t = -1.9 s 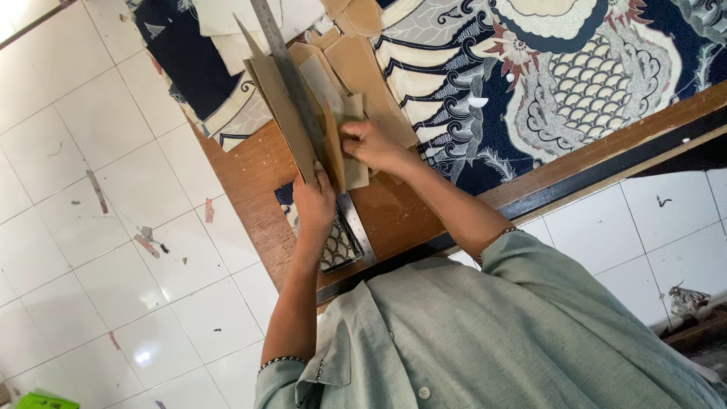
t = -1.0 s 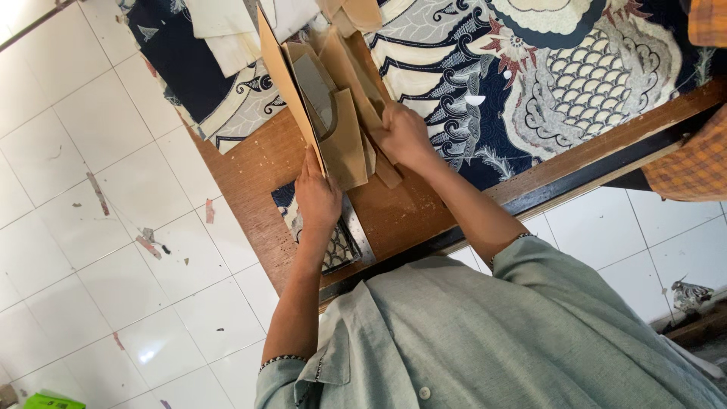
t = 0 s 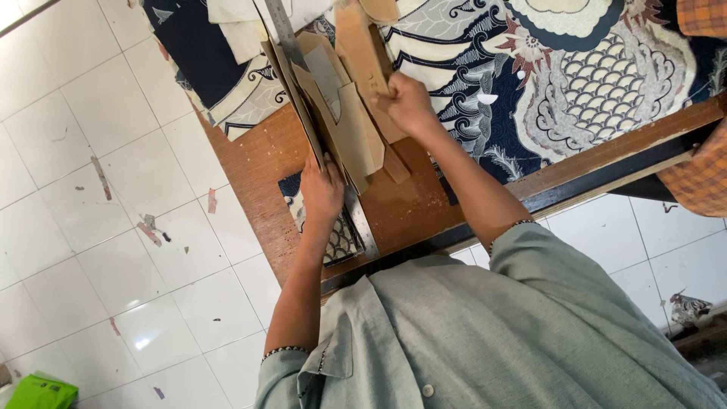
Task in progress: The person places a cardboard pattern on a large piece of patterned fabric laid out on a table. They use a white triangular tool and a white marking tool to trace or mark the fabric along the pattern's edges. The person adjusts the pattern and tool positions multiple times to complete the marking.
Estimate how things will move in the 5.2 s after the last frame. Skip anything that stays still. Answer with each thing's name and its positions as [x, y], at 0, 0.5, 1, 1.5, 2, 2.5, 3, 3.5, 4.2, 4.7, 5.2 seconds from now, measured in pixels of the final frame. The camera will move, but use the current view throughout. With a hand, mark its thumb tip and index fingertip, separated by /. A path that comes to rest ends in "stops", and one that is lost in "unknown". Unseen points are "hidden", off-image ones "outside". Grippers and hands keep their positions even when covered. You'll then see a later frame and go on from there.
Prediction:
long cardboard collar pattern marked XL-2L: [363, 62] [474, 110] [536, 297] outside outside outside outside outside outside outside outside
stack of large cardboard pattern sheets: [299, 105] [341, 75] [342, 69] [342, 69] hidden hidden hidden hidden hidden hidden hidden
left hand: [327, 160]/[323, 141] [364, 157]/[345, 132] [504, 366]/[516, 347] outside outside outside outside outside outside outside outside
right hand: [374, 98]/[395, 97] [501, 145]/[497, 150] [535, 325]/[526, 317] outside outside outside outside outside outside outside outside

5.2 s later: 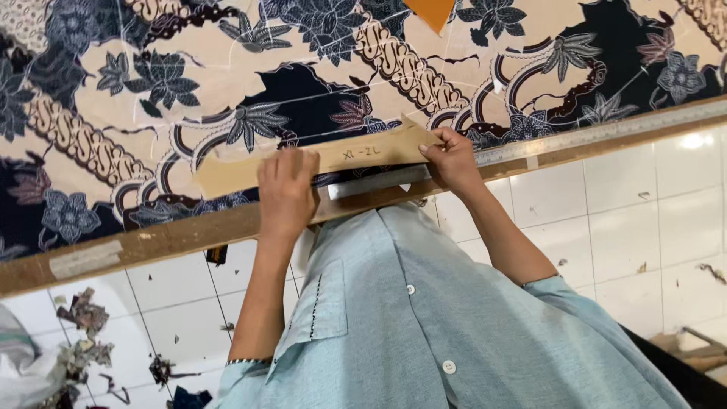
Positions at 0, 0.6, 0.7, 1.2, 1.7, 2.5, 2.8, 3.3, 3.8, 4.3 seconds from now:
long cardboard collar pattern marked XL-2L: [324, 157] [331, 161] [331, 163] [319, 161] [314, 164] [309, 168] [304, 172] [298, 168] stops
white triangular tailor's chalk: [293, 196] [298, 195] [297, 195] [292, 202] [295, 204] [299, 218] stops
left hand: [304, 178]/[312, 153] [291, 215]/[295, 197] [293, 218]/[295, 201] [283, 222]/[284, 207] [296, 220]/[282, 196] [265, 216]/[255, 201] [265, 216]/[251, 200] [291, 206]/[286, 189] [303, 203]/[300, 184] [307, 200]/[302, 182]
right hand: [421, 146]/[422, 141] [435, 140]/[435, 127] [434, 140]/[434, 126] [420, 142]/[421, 132] [415, 143]/[418, 132] [412, 147]/[415, 139] [414, 147]/[415, 136] [425, 155]/[426, 145] [415, 184]/[422, 170] [412, 168]/[416, 149]

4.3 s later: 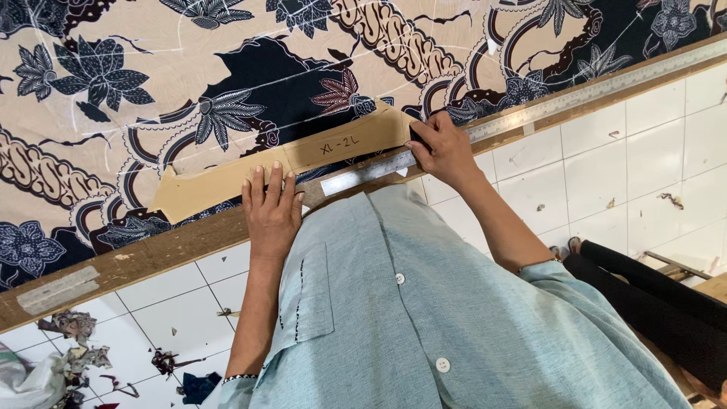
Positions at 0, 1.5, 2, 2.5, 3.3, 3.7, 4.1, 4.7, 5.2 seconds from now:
long cardboard collar pattern marked XL-2L: [286, 160] [295, 160] [299, 159] [287, 164] [287, 163] [289, 160] [295, 162] [312, 154] [321, 151]
left hand: [300, 194]/[292, 176] [202, 197]/[176, 182] [190, 130]/[166, 102] [146, 155]/[131, 145] [278, 184]/[269, 164] [278, 186]/[269, 165] [281, 184]/[269, 165] [251, 194]/[231, 182] [221, 211]/[199, 195]
right hand: [409, 146]/[412, 125] [408, 140]/[408, 115] [401, 130]/[406, 110] [402, 132]/[406, 111] [392, 137]/[394, 115] [403, 132]/[412, 114] [407, 131]/[420, 124] [426, 115]/[431, 111] [436, 108]/[440, 106]

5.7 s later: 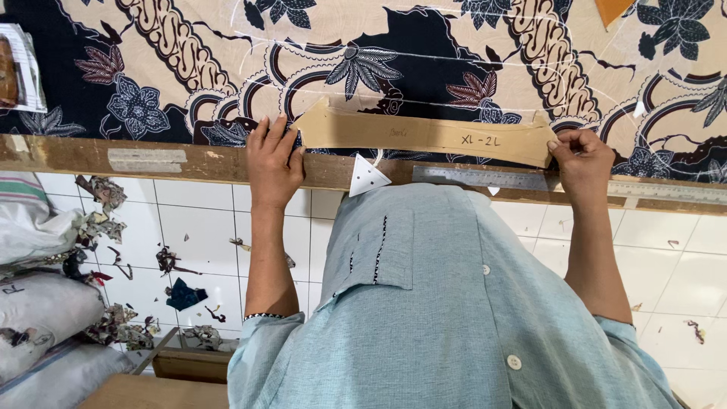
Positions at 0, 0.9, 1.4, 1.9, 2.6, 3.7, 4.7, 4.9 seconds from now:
long cardboard collar pattern marked XL-2L: [423, 135] [422, 135] [427, 135] [431, 136] stops
left hand: [299, 149]/[296, 132] [314, 148]/[308, 135] [318, 149]/[313, 136] stops
right hand: [552, 142]/[557, 141] [552, 144]/[555, 145] [556, 144]/[560, 143] [563, 143]/[567, 143] [567, 155]/[571, 147] [573, 156]/[576, 147] [549, 180]/[547, 171] [545, 174]/[545, 167]

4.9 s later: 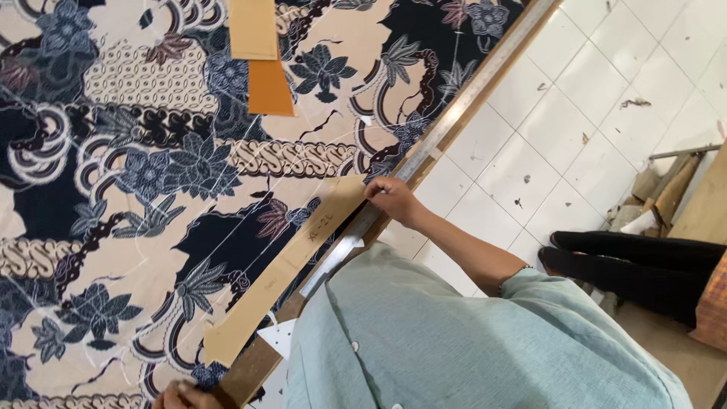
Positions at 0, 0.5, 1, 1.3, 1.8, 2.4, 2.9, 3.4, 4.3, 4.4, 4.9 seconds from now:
left hand: [185, 365]/[175, 364] [218, 346]/[207, 342] [232, 332]/[219, 323] [232, 331]/[219, 321] [232, 335]/[218, 322] stops
right hand: [374, 200]/[369, 198] [361, 190]/[358, 187] [348, 193]/[341, 184] stops

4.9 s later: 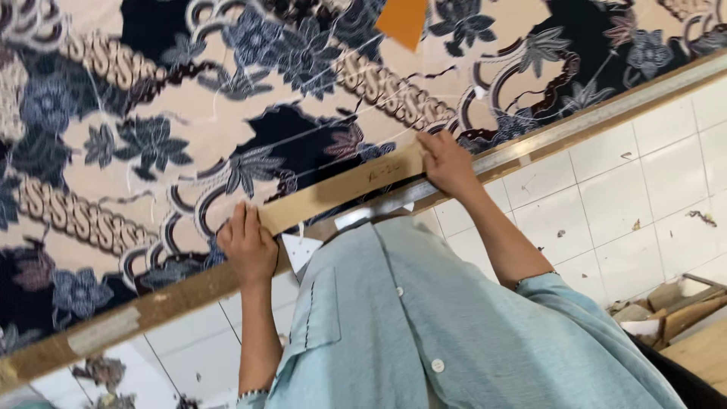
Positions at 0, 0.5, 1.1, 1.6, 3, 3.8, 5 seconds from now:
long cardboard collar pattern marked XL-2L: [335, 191] [339, 189] [344, 188] [336, 190] [370, 153] [429, 113] [343, 181]
left hand: [257, 226]/[253, 207] [258, 224]/[253, 207] [262, 224]/[252, 212] [225, 242]/[214, 229] [328, 202]/[270, 157] [323, 191]/[316, 173] [228, 224]/[222, 219]
right hand: [425, 154]/[421, 136] [424, 153]/[424, 137] [446, 150]/[447, 139] [436, 153]/[438, 140] [378, 126]/[378, 121] [538, 56]/[540, 71] [449, 136]/[450, 133]

